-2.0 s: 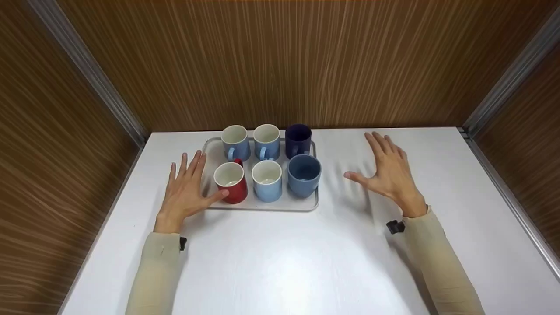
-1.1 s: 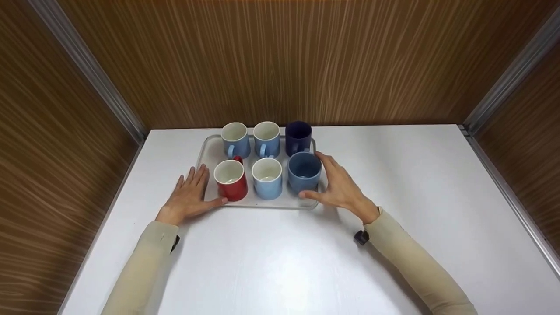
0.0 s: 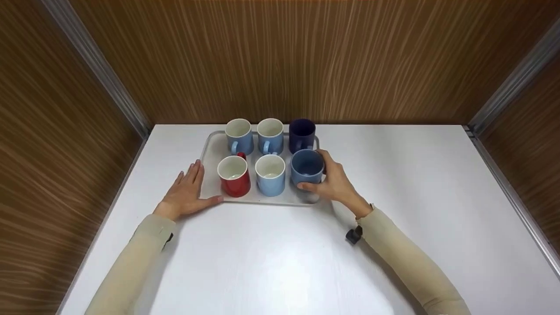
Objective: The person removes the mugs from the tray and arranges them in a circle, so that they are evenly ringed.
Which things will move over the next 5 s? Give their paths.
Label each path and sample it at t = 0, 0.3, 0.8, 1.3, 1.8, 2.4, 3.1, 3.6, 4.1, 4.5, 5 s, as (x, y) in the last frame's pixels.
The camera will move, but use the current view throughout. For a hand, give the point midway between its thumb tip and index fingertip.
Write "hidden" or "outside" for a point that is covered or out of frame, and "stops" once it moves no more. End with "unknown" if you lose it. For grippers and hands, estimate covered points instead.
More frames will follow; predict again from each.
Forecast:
slate blue mug: (307, 169) (307, 169) (312, 166) (331, 159) (354, 148) (377, 142) (387, 145) stops
right hand: (310, 167) (310, 168) (315, 164) (333, 157) (359, 144) (383, 138) (394, 140) (393, 141) (395, 138) (394, 131) (345, 140)

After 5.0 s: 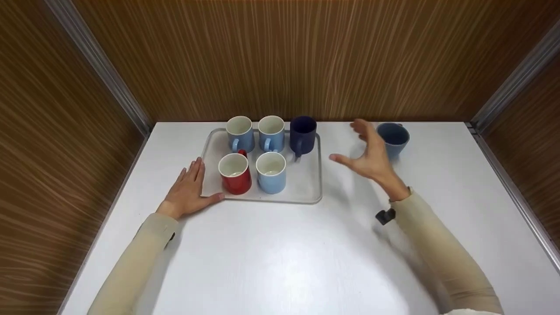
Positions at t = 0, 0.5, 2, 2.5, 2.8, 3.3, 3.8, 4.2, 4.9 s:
light blue mug with white inside: (271, 172) (271, 172) (271, 172) (276, 172) (285, 174) (319, 174) (360, 172) (380, 175) (408, 175)
right hand: (346, 137) (309, 155) (274, 167) (278, 167) (288, 169) (322, 168) (364, 166) (386, 169) (414, 168)

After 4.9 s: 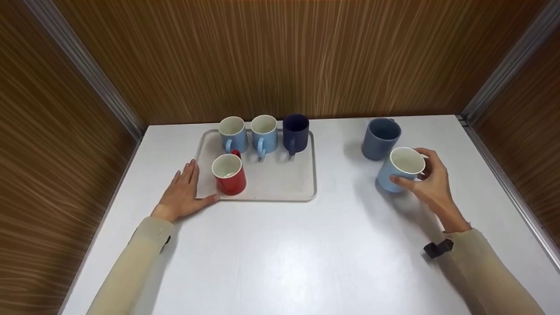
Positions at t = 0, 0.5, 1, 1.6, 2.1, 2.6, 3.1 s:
light blue mug with white inside: (401, 170) (409, 163) (410, 159) (409, 155) (408, 154) (408, 153) hidden
right hand: (406, 162) (414, 155) (417, 150) (416, 147) (415, 146) (421, 141) (387, 137)

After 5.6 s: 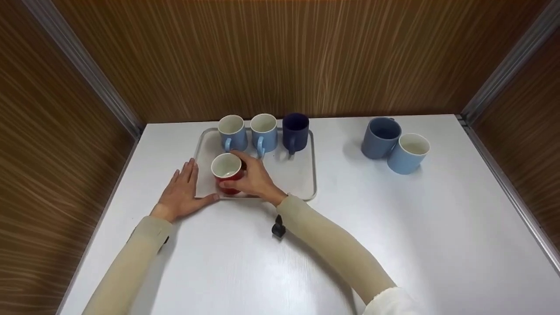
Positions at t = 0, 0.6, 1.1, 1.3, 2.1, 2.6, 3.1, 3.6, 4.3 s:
red mug with white inside: (228, 173) (235, 174) (255, 177) (266, 181) (331, 181) (367, 180) (399, 183) (412, 183) (419, 180)
right hand: (229, 167) (237, 167) (258, 171) (268, 174) (334, 175) (372, 173) (404, 173) (418, 174) (426, 171)

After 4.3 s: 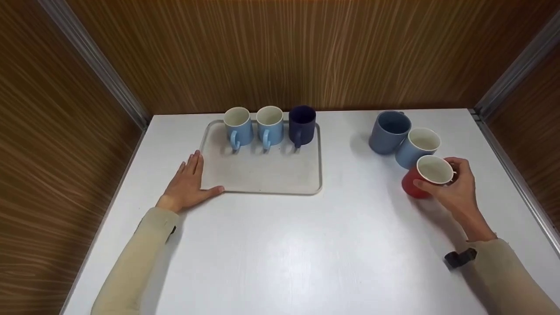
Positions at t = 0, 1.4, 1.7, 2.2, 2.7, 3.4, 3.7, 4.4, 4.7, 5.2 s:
dark navy mug: (302, 125) (302, 125) (302, 125) (302, 125) (302, 125) (302, 125) (302, 125) (303, 126) (304, 125) (314, 121)
right hand: (435, 167) (442, 163) (443, 162) (431, 145) (359, 140) (302, 140) (300, 137) (306, 138) (311, 137) (325, 136)

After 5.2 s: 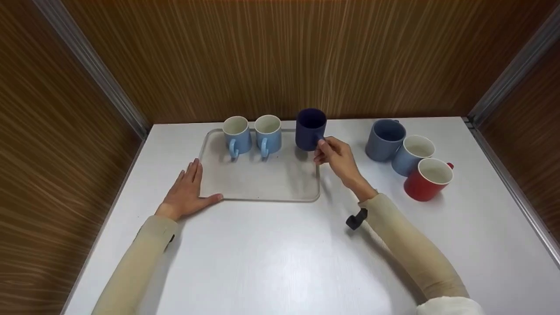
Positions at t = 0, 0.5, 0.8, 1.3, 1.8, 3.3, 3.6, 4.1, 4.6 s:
dark navy mug: (311, 129) (322, 136) (332, 140) (349, 146) (356, 152) (361, 155) stops
right hand: (322, 144) (340, 151) (351, 155) (368, 161) (374, 166) (379, 166) (380, 165) (372, 148) (310, 136)

